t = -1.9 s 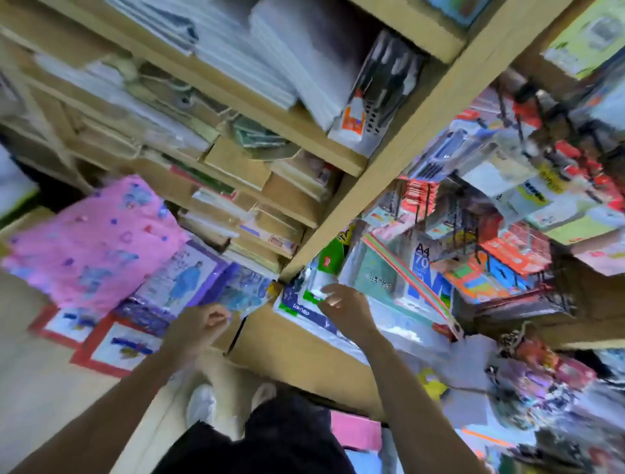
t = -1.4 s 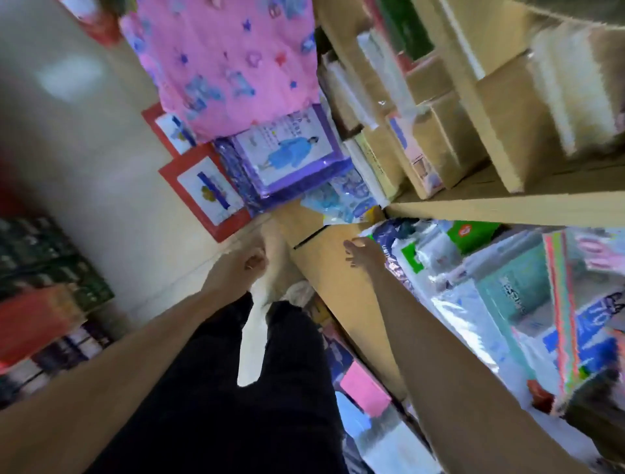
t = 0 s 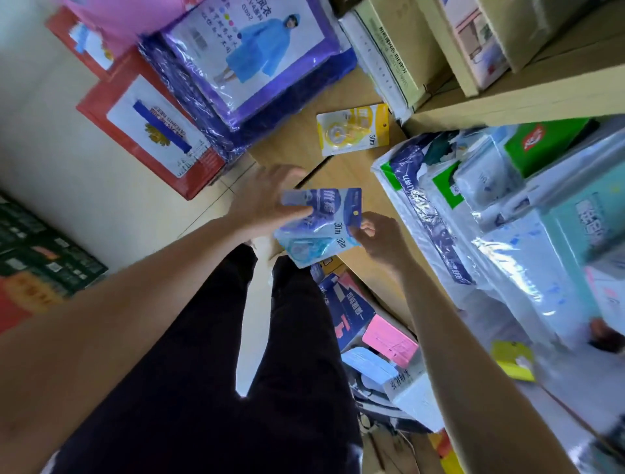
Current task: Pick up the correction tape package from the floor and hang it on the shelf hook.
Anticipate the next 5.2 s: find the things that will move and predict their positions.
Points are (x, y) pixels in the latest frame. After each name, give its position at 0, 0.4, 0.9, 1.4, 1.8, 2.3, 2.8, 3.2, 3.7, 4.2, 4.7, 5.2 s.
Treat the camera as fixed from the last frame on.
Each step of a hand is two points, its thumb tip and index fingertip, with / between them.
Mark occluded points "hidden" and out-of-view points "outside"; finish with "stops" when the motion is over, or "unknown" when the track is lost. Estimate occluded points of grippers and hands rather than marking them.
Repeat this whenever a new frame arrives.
purple-blue correction tape package: (321, 210) (315, 259) (339, 280) (560, 344) outside hidden hidden hidden hidden hidden hidden hidden
teal correction tape package: (314, 245) (309, 250) (294, 263) (551, 354) hidden hidden hidden hidden hidden hidden hidden hidden
left hand: (312, 209)/(302, 178) (314, 265)/(317, 265) (325, 308)/(347, 294) outside/(567, 391) unknown
right hand: (351, 227)/(347, 227) (364, 247)/(362, 235) (317, 367)/(340, 312) (528, 432)/(561, 420) outside unknown

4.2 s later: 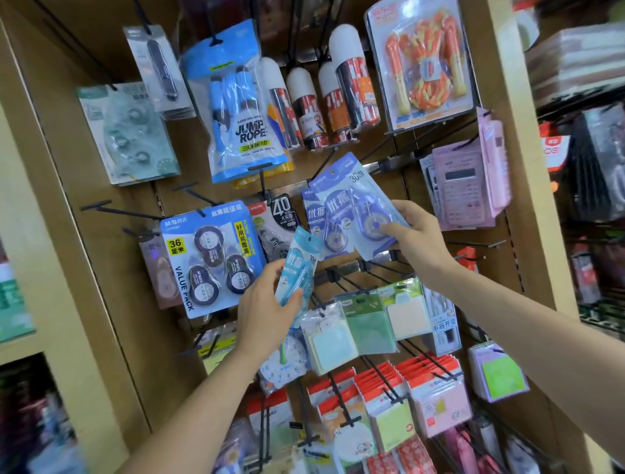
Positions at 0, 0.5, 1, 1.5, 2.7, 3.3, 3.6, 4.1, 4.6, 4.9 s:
purple-blue correction tape package: (358, 205) (352, 215) (344, 224) (344, 224) (344, 224) (344, 224) hidden hidden hidden hidden
teal correction tape package: (299, 272) (299, 271) (297, 275) (301, 259) (323, 220) (318, 223) (333, 226) stops
left hand: (301, 288)/(290, 261) (300, 289)/(291, 264) (300, 291)/(290, 265) (305, 274)/(296, 249) (325, 223)/(310, 190) (321, 225)/(305, 203) (327, 246)/(319, 236) (322, 365)/(316, 361) outside outside
right hand: (380, 225)/(379, 211) (370, 228)/(373, 215) (354, 245)/(361, 226) (380, 271)/(388, 275) (385, 270)/(389, 271) (384, 268)/(391, 275) (383, 271)/(385, 272) (386, 257)/(386, 264) (364, 450)/(355, 429) outside

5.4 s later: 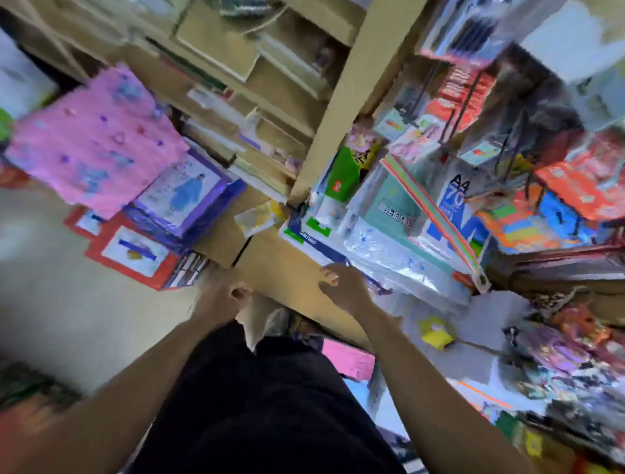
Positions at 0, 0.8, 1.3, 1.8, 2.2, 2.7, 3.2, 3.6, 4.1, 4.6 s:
yellow correction tape package: (261, 218) (254, 218) (238, 235) (215, 265) (220, 223) (383, 170) outside hidden hidden hidden
left hand: (250, 300)/(251, 298) (202, 284)/(206, 279) (197, 275)/(199, 270) (196, 275)/(201, 273) (198, 260)/(201, 252) (324, 215)/(329, 201) outside outside unknown
right hand: (319, 286)/(320, 275) (257, 238)/(255, 217) (245, 249)/(239, 233) (233, 285)/(217, 263) (244, 262)/(254, 234) (373, 218)/(378, 200) outside unknown

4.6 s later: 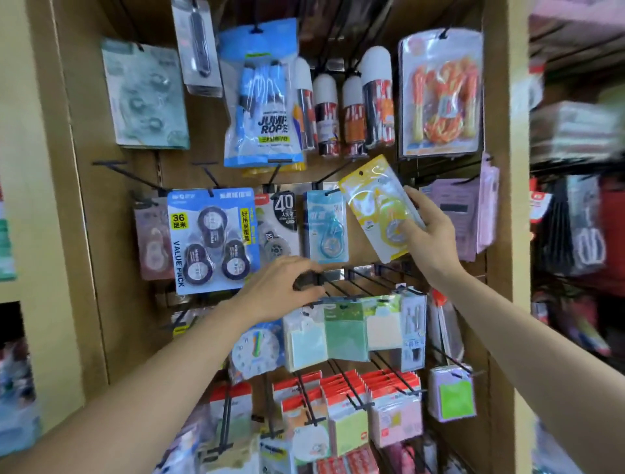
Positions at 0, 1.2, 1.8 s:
yellow correction tape package: (382, 208) (331, 224) (329, 226)
left hand: (322, 288)/(320, 271) (321, 299)/(316, 306) (320, 303)/(317, 308)
right hand: (406, 225)/(406, 192) (329, 250)/(332, 212) (335, 252)/(328, 224)

